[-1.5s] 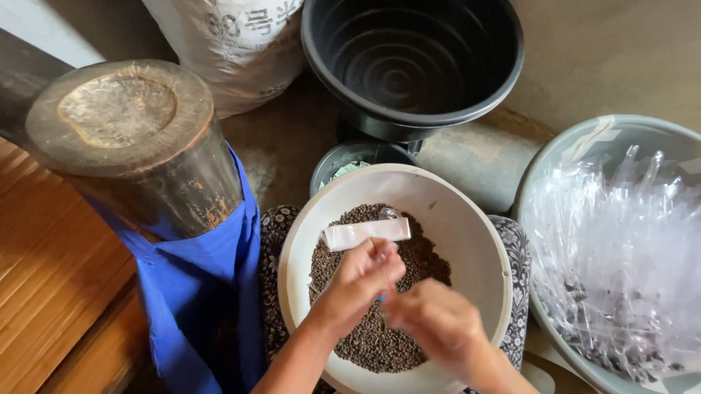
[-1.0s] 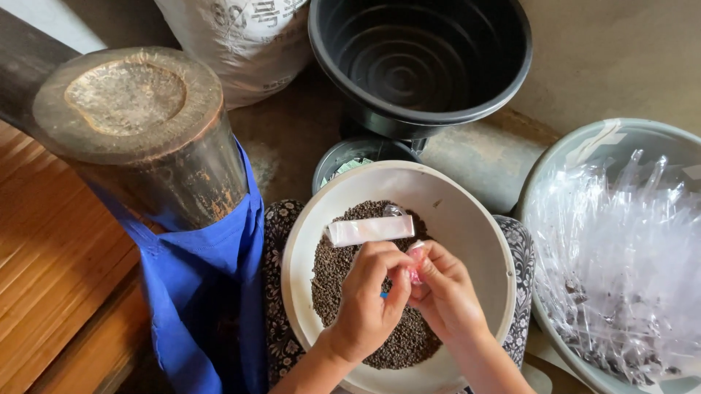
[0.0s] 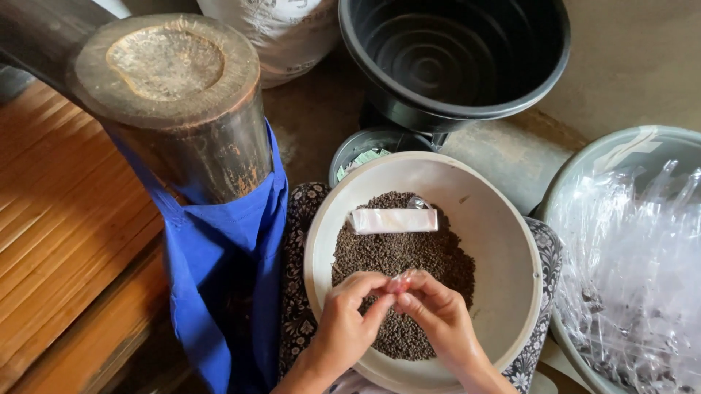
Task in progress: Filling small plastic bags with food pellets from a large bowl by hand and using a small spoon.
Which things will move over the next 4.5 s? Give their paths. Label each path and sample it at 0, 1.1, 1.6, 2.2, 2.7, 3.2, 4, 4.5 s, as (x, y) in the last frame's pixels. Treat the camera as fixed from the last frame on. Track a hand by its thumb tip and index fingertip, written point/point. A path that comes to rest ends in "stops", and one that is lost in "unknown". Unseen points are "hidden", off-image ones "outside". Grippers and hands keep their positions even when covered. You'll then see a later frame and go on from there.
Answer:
stack of empty plastic bags: (394, 220) (381, 219) (427, 220) (439, 232) (439, 231) (436, 228) (429, 223) (419, 226)
left hand: (393, 300)/(394, 284) (334, 223)/(340, 209) (411, 234)/(414, 216) (439, 256)/(431, 228) (439, 260)/(426, 230) (432, 254)/(422, 234) (391, 219)/(399, 196) (420, 208)/(425, 225)
right hand: (400, 299)/(393, 285) (421, 234)/(403, 209) (427, 243)/(434, 204) (436, 245)/(437, 214) (445, 241)/(438, 213) (432, 239)/(430, 223) (465, 248)/(470, 196) (417, 224)/(418, 239)

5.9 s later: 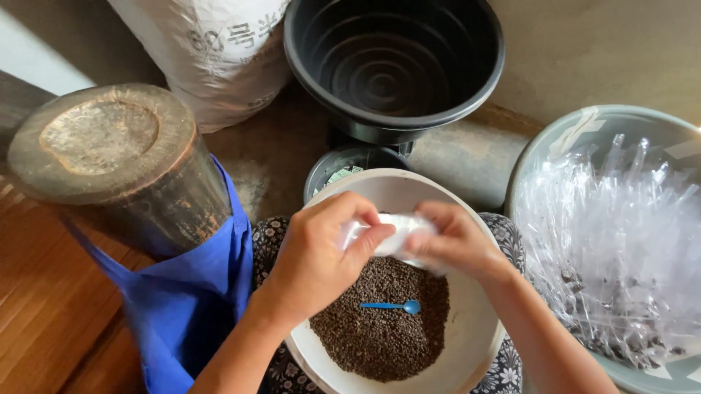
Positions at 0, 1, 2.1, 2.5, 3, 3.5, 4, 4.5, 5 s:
stack of empty plastic bags: (389, 234) (410, 235) (366, 243) (371, 228) (367, 228) (364, 234) stops
left hand: (391, 225)/(381, 227) (394, 233)/(395, 221) (338, 246)/(337, 246) (361, 230)/(345, 226) (339, 222)/(356, 209) (360, 239)/(372, 229) (201, 277)/(213, 292) (248, 339)/(242, 334) (246, 319)/(247, 315)
right hand: (408, 243)/(405, 233) (436, 261)/(432, 231) (399, 240)/(408, 230) (408, 238)/(409, 235) (335, 296)/(334, 291) (391, 261)/(387, 249) (405, 271)/(402, 264) (419, 275)/(422, 264) (355, 303)/(344, 295)

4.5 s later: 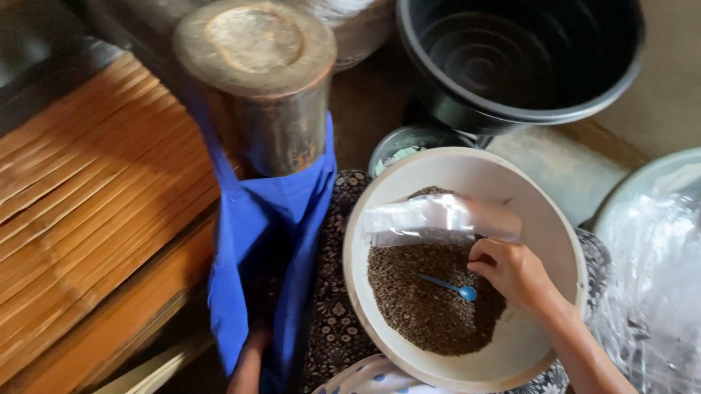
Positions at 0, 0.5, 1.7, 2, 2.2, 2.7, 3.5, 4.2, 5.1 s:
small blue spoon: (451, 288) (451, 288) (522, 297) (525, 285) (496, 274) (508, 273) (531, 270) (631, 250) (513, 250)
narrow clear plastic bag: hidden hidden (391, 251) (453, 217) (488, 220) (482, 252) (510, 291) (551, 245) (500, 237)
left hand: (279, 286)/(273, 280) (285, 267)/(285, 264) (447, 246)/(459, 248) (479, 222)/(487, 214) (495, 235)/(506, 216) (530, 246)/(539, 244) (529, 310)/(518, 274) (520, 263)/(517, 278) (501, 255)/(509, 245)
right hand: (471, 270)/(476, 261) (414, 274)/(404, 263) (514, 299)/(519, 292) (536, 284)/(523, 274) (518, 266)/(511, 236) (476, 270)/(471, 256) (550, 255)/(530, 262) (588, 248)/(586, 246) (491, 256)/(487, 249)

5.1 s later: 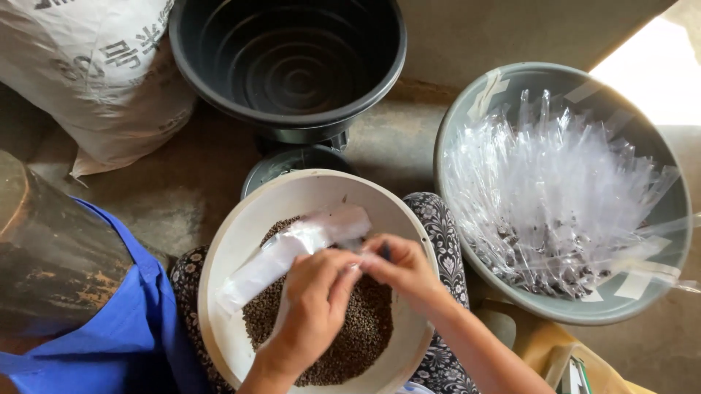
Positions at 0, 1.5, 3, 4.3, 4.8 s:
small blue spoon: (378, 250) (494, 244) (394, 271) (387, 246) (402, 264)
narrow clear plastic bag: hidden hidden (371, 308) (360, 261) (361, 278)
left hand: (356, 270)/(355, 258) (346, 210)/(343, 210) (392, 317)/(365, 290) (352, 260)/(353, 260) (373, 287)/(367, 279)
right hand: (358, 268)/(353, 262) (499, 223)/(480, 230) (397, 250)/(387, 263) (365, 249)/(373, 251) (374, 273)/(369, 271)

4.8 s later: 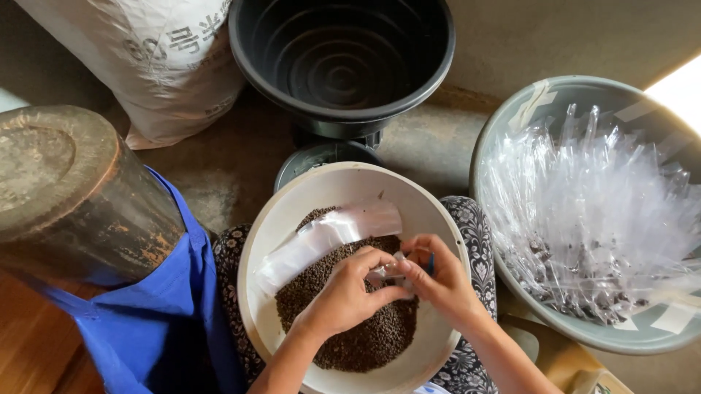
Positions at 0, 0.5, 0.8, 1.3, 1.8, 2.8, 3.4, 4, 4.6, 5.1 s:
small blue spoon: (429, 264) (523, 254) (561, 245) (391, 244) (403, 251) (430, 268) hidden hidden (419, 282) (481, 275)
narrow clear plastic bag: (388, 274) (454, 196) (536, 211) hidden hidden hidden hidden hidden hidden hidden
narrow clear plastic bag: hidden hidden hidden (360, 234) (373, 259) (403, 316) (394, 281) (396, 266) (378, 287) (404, 216)
left hand: (399, 283)/(394, 274) (382, 186)/(383, 176) (387, 211)/(385, 211) (394, 241)/(380, 212) (390, 263)/(398, 254) (415, 332)/(401, 317) (412, 290)/(401, 264) (377, 271)/(389, 254) (379, 278)/(380, 269) (352, 178)/(354, 177)
right hand: (401, 270)/(395, 268) (500, 251)/(499, 245) (549, 242)/(541, 240) (380, 250)/(371, 247) (376, 271)/(369, 261) (435, 244)/(425, 262) (416, 288)/(392, 271) (404, 259)/(401, 250) (399, 277)/(394, 288) (461, 271)/(457, 268)

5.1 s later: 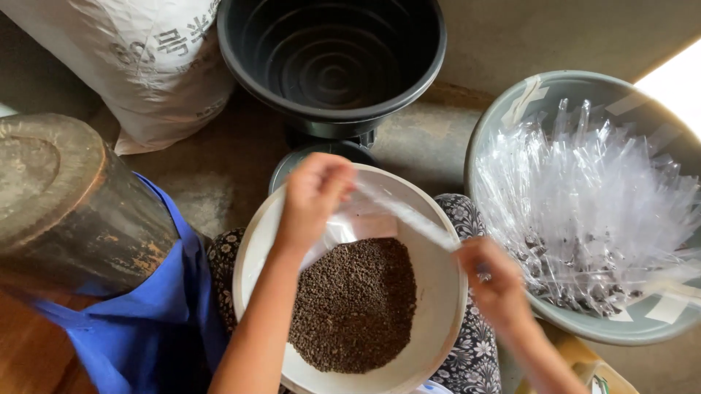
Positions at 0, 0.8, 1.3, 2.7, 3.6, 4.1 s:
small blue spoon: (483, 271) (442, 272) (414, 273) (412, 248) (520, 245) (570, 243)
stack of empty plastic bags: (334, 230) (334, 230) (334, 230) (334, 230) (334, 230) (321, 237)
narrow clear plastic bag: hidden (365, 259) (387, 307) (408, 263) (362, 240) (511, 203)
left hand: (353, 176)/(355, 175) (396, 258)/(398, 250) (396, 317)/(377, 309) (395, 276)/(408, 275) (327, 196)/(334, 199) (384, 215)/(380, 215)
right hand: (463, 268)/(459, 264) (373, 270)/(363, 265) (412, 250)/(409, 274) (406, 245)/(411, 254) (400, 292)/(398, 302) (553, 238)/(554, 231)

